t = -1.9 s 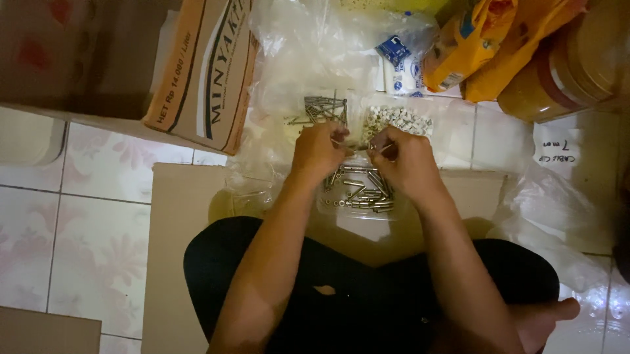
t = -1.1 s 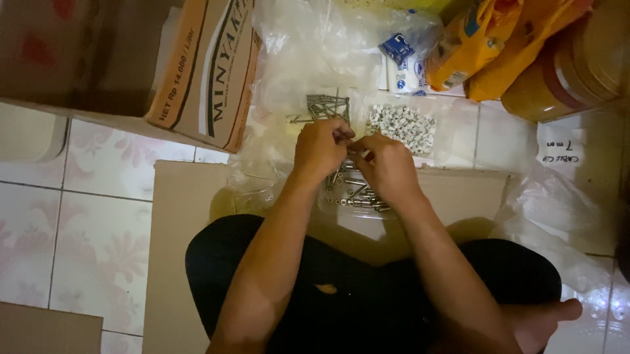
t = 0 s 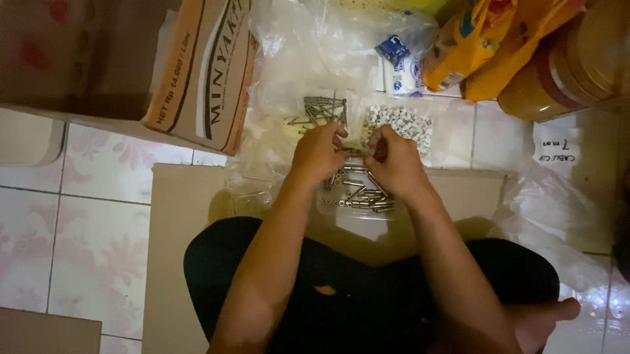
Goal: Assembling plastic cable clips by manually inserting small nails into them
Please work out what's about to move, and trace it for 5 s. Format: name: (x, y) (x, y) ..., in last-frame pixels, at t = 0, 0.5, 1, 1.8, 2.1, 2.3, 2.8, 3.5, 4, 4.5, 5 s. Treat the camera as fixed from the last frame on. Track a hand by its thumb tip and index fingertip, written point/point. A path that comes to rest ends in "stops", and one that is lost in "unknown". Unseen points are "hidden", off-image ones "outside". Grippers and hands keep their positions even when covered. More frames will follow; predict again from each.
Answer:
thin metal bolt: (346, 147) (346, 143) (363, 149) (361, 149) (357, 147) (357, 141) (356, 149) (356, 140) (355, 133) (357, 129) (345, 118)
left hand: (342, 159)/(345, 139) (347, 155)/(349, 142) (368, 156)/(366, 148) (364, 145)/(364, 131) (360, 140)/(361, 129) (365, 146)/(354, 121) (362, 170)/(361, 149) (363, 183)/(367, 175) (359, 141)/(359, 133) (354, 135)/(361, 125) (350, 123)/(353, 118)
right hand: (369, 161)/(371, 147) (374, 185)/(372, 184) (375, 169)/(374, 156) (354, 202)/(360, 193) (362, 192)/(363, 192) (361, 190)/(362, 191) (369, 185)/(371, 182) (378, 183)/(376, 167) (371, 185)/(364, 180) (365, 187)/(366, 189) (366, 175)/(361, 167)

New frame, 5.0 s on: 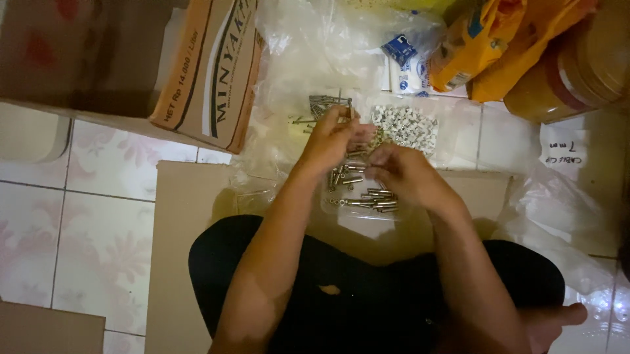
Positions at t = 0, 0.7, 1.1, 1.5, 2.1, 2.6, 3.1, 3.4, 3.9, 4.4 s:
thin metal bolt: (350, 116) (361, 126) (363, 115) (380, 123) (380, 126) (371, 132) (370, 139) (368, 139) (362, 137) (374, 132)
metal anchor sleeve: (372, 165) (373, 145) (381, 136) (391, 125) (385, 129) (373, 135) (368, 140) (366, 140) (359, 138) (369, 135)
left hand: (356, 121)/(359, 116) (364, 128)/(362, 120) (364, 122)/(369, 110) (369, 126)/(377, 116) (378, 134)/(378, 123) (381, 137)/(377, 120) (384, 152)/(385, 133) (383, 149)/(385, 131) (377, 143)/(380, 129) (376, 144)/(378, 128)
right hand: (371, 174)/(366, 166) (370, 151)/(371, 141) (395, 136)/(392, 127) (404, 131)/(397, 124) (384, 140)/(388, 123) (379, 148)/(384, 145) (342, 190)/(342, 187) (345, 192)/(346, 189) (355, 179)/(349, 179) (389, 132)/(389, 125)

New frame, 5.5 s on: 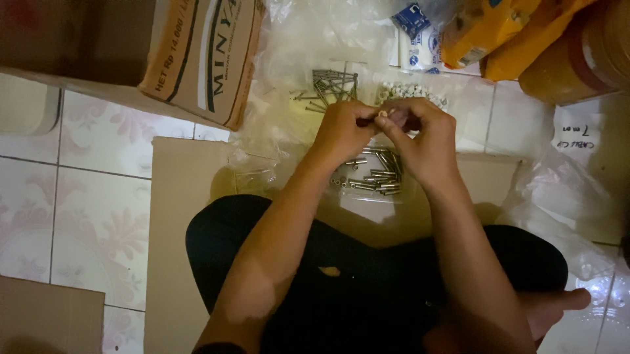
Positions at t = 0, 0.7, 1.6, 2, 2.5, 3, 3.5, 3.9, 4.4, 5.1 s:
thin metal bolt: (376, 116) (378, 113) (376, 110) (388, 108) (387, 116) (372, 125) (385, 122) (391, 121) (395, 115) (396, 112)
metal anchor sleeve: (372, 119) (374, 116) (370, 111) (383, 109) (382, 118) (367, 128) (380, 125) (386, 123) (389, 118) (389, 116)
small brass washer: (382, 114) (383, 110) (381, 108) (393, 106) (393, 115) (377, 123) (389, 120) (396, 119) (401, 112) (400, 110)
small clear plastic bag: (252, 170) (252, 170) (385, 140) (395, 136) (401, 134) (398, 127) (421, 109) (417, 115) (429, 109) (418, 119)
left hand: (383, 129)/(387, 116) (383, 123)/(388, 110) (388, 119)/(388, 110) (395, 117)/(396, 113) (404, 125)/(399, 125) (391, 139)/(391, 129) (394, 131)/(401, 119) (400, 126)/(407, 114) (402, 127)/(402, 112) (400, 126)/(400, 111)
right hand: (378, 119)/(386, 105) (387, 118)/(393, 100) (393, 138)/(396, 134) (398, 122)/(397, 118) (399, 127)/(396, 121) (405, 126)/(412, 121) (444, 108)/(449, 96) (433, 114)/(434, 104) (456, 110)/(460, 99) (421, 128)/(427, 104)

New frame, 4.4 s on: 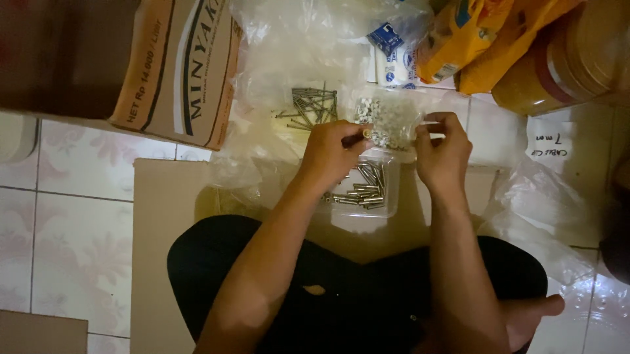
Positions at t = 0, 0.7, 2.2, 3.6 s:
small clear plastic bag: (396, 128) (385, 138) hidden hidden
left hand: (369, 147)/(369, 133) (368, 146)/(368, 131) (361, 134)/(364, 119) (366, 155)/(362, 148)
right hand: (422, 128)/(425, 118) (385, 149)/(390, 126) (338, 184)/(339, 185) (368, 142)/(371, 133)

